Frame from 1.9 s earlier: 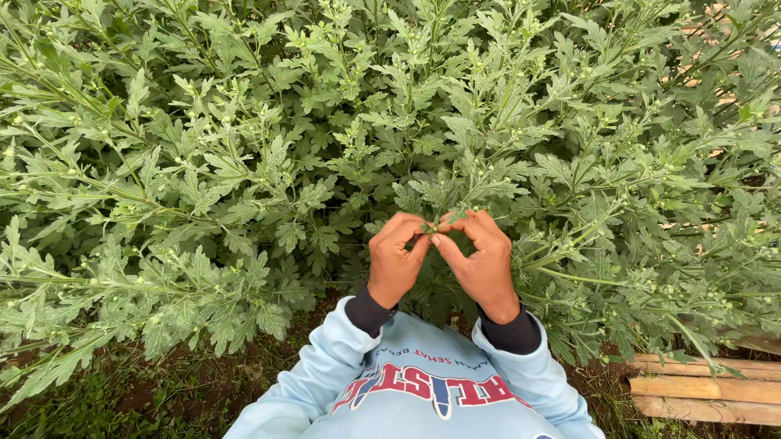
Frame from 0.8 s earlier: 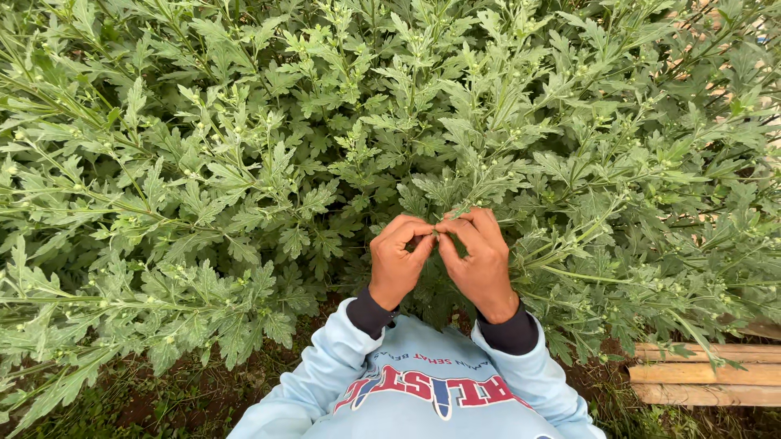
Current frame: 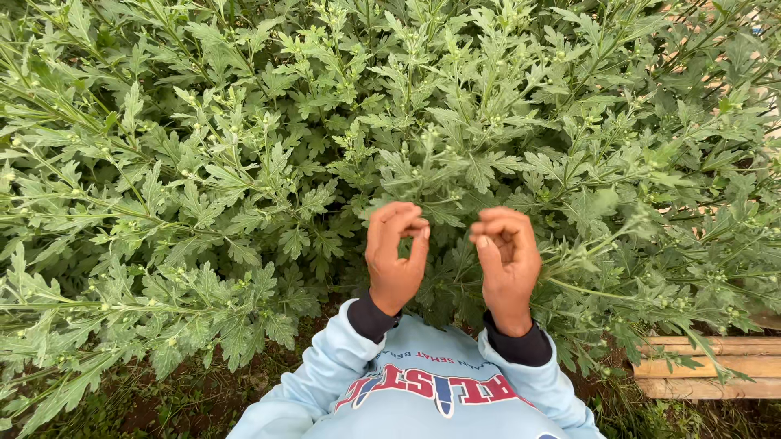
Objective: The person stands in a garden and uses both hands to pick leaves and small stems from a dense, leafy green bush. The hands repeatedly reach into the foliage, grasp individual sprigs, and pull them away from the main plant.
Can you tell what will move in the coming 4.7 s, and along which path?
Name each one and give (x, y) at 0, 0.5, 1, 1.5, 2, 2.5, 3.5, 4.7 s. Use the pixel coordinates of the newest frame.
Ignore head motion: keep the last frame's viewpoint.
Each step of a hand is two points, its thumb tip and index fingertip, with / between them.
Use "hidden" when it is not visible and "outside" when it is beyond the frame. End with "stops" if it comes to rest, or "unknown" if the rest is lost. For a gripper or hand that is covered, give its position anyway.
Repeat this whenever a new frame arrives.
leafy green sprig with buds: hidden (434, 216) (433, 227) (435, 236) (434, 242) (440, 241) (434, 232) (419, 225)
left hand: (420, 226)/(420, 211) (422, 218)/(430, 214) (423, 226)/(432, 219) (429, 234)/(438, 228) (425, 234)/(438, 230) (431, 234)/(440, 228) (422, 232)/(428, 225) (408, 228)/(407, 213)
right hand: (485, 237)/(486, 235) (461, 228)/(457, 224) (450, 224)/(437, 223) (439, 231)/(437, 224) (438, 237)/(434, 234) (458, 231)/(458, 235) (465, 228)/(463, 236) (424, 226)/(427, 225)

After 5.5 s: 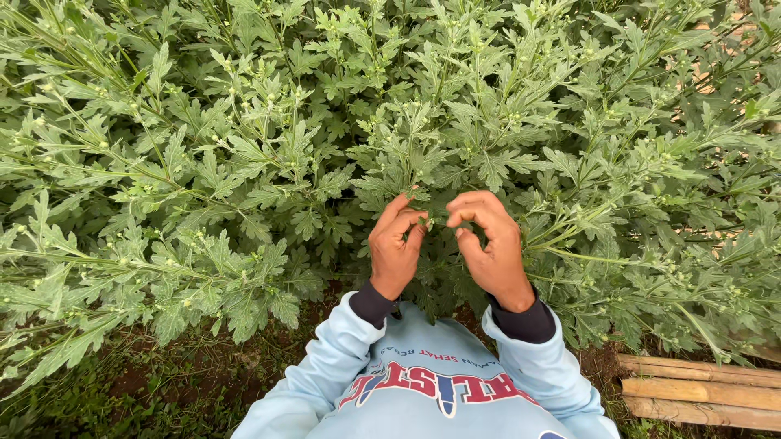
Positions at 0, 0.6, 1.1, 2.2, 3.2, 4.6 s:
leafy green sprig with buds: (428, 222) (432, 224) (427, 222) (422, 215) (400, 214) hidden
left hand: (421, 217)/(426, 211) (423, 216)/(429, 212) (420, 218)/(428, 216) (417, 215)/(419, 217) (396, 212)/(399, 215) (387, 260)/(395, 261)
right hand: (464, 225)/(450, 222) (443, 224)/(441, 223) (442, 222)/(432, 217) (447, 216)/(435, 208) (413, 218)/(405, 214) (346, 256)/(354, 223)

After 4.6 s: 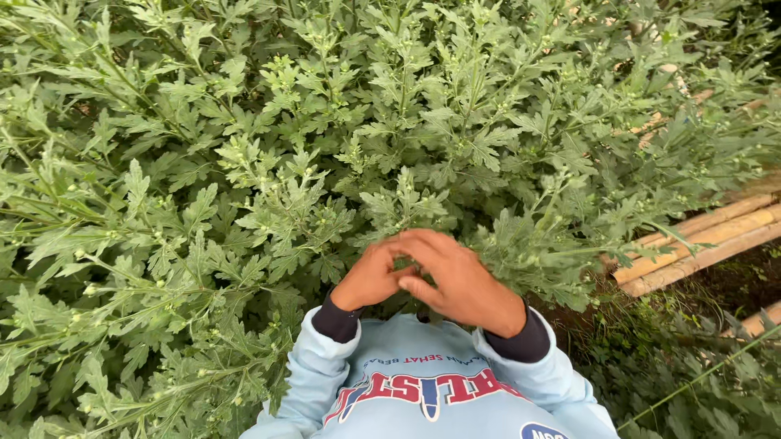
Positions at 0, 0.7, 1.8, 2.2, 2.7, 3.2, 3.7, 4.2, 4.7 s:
leafy green sprig with buds: hidden (466, 288) (489, 260) (492, 264) (475, 254) (487, 264) (504, 274) (538, 280) (550, 295)
left hand: (419, 265)/(426, 263) (471, 294)/(473, 294) (477, 258)/(483, 259) (483, 258)/(489, 259) (478, 263)/(464, 251) (488, 271)/(479, 270) (500, 274)/(494, 267) (538, 296)/(524, 273) (551, 293)/(548, 299)
right hand: (399, 277)/(389, 246) (503, 306)/(497, 299) (509, 267)/(510, 262) (508, 262)/(506, 266) (531, 260)/(515, 260) (500, 271)/(496, 267) (517, 278)/(516, 282) (668, 290)/(636, 287) (598, 308)/(594, 297)

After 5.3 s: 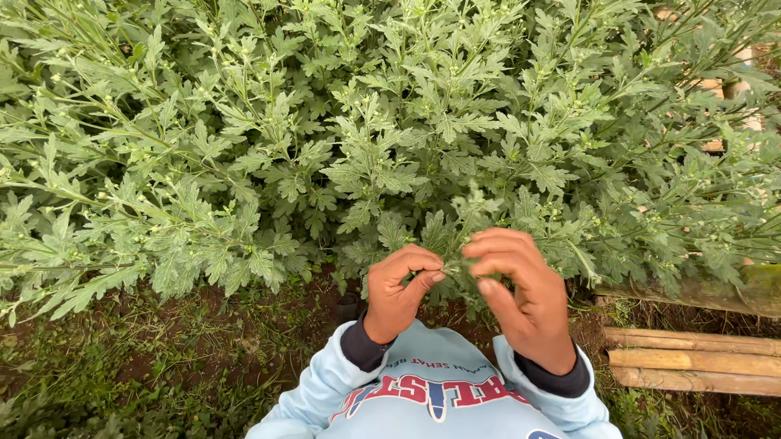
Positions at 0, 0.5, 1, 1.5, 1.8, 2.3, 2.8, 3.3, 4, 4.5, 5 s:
leafy green sprig with buds: (449, 270) (451, 282) (459, 258) (477, 279) (484, 274) (462, 251) (479, 274) (480, 283) (475, 278) (478, 285) (436, 260)
left hand: (439, 267)/(441, 266) (444, 277)/(445, 277) (454, 272)/(456, 260) (471, 282)/(475, 277) (469, 275)/(478, 269) (463, 262)/(451, 263) (469, 275)/(471, 271) (481, 291)/(478, 292) (467, 274)/(467, 273) (468, 278)/(468, 275) (431, 258)/(433, 259)
right hand: (482, 275)/(469, 275) (463, 276)/(453, 277) (479, 267)/(476, 255) (491, 285)/(483, 278) (558, 291)/(548, 289) (515, 268)/(504, 265) (491, 280)/(491, 278) (493, 287)/(480, 276) (481, 286)/(487, 283) (483, 290)/(485, 285) (505, 324)/(498, 296)

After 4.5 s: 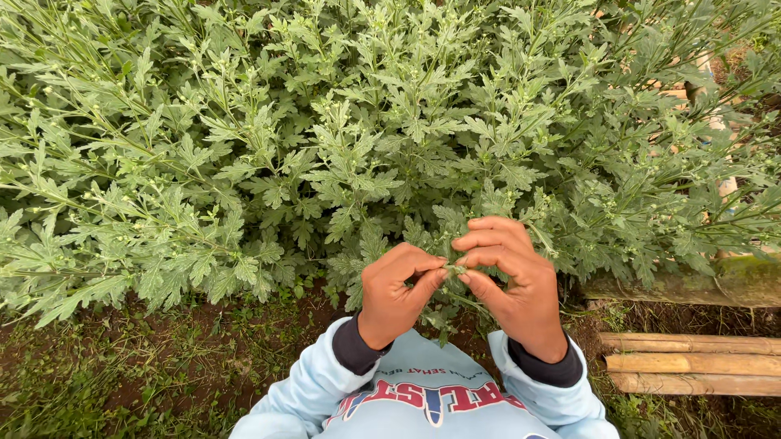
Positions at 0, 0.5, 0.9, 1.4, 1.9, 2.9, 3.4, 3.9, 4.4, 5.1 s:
leafy green sprig with buds: (453, 268) (412, 246) hidden hidden hidden hidden hidden hidden hidden hidden
leafy green sprig with buds: hidden (470, 289) (462, 267) (440, 267) (437, 261) (450, 267) (442, 263) (441, 278) (440, 273) (426, 276)
left hand: (444, 264)/(444, 261) (406, 244)/(410, 246) (451, 320)/(454, 308) (436, 268)/(436, 263) (433, 263)/(430, 255) (443, 270)/(440, 266) (432, 269)/(432, 266) (433, 279)/(432, 283) (430, 274)/(431, 274) (405, 279)/(416, 281)
right hand: (456, 271)/(458, 267) (477, 300)/(470, 275) (470, 269)/(472, 268) (459, 272)/(448, 261) (447, 256)/(438, 249) (460, 264)/(459, 267) (502, 269)/(493, 275) (451, 278)/(442, 274) (490, 284)/(483, 282) (488, 274)/(482, 284)

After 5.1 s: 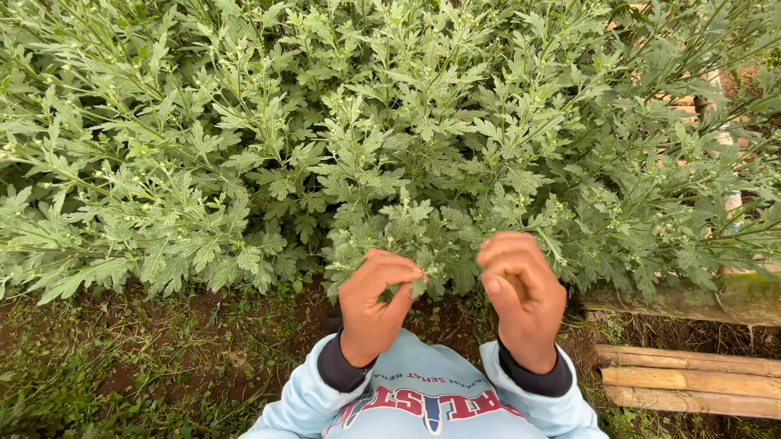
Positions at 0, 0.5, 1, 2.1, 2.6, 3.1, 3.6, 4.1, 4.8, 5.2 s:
leafy green sprig with buds: (428, 274) (428, 289) (433, 259) hidden hidden hidden hidden hidden hidden hidden
leafy green sprig with buds: hidden (412, 220) (412, 205) (366, 233) (367, 252) (377, 252) (383, 241) (373, 228) (371, 221) (367, 231)
left hand: (408, 276)/(418, 278) (413, 290)/(419, 295) (441, 294)/(453, 285) (355, 241)/(350, 226) (354, 261)/(359, 248) (358, 254)/(362, 246) (368, 248)/(371, 242) (360, 235)/(361, 226) (358, 226)/(359, 221) (353, 231)/(356, 227)
right hand: (491, 274)/(484, 285) (420, 225)/(416, 218) (419, 210)/(422, 215) (370, 235)/(373, 233) (375, 250)/(374, 256) (394, 256)/(395, 260) (394, 235)/(395, 242) (375, 230)/(369, 221) (385, 234)/(375, 230) (377, 232)/(373, 231)

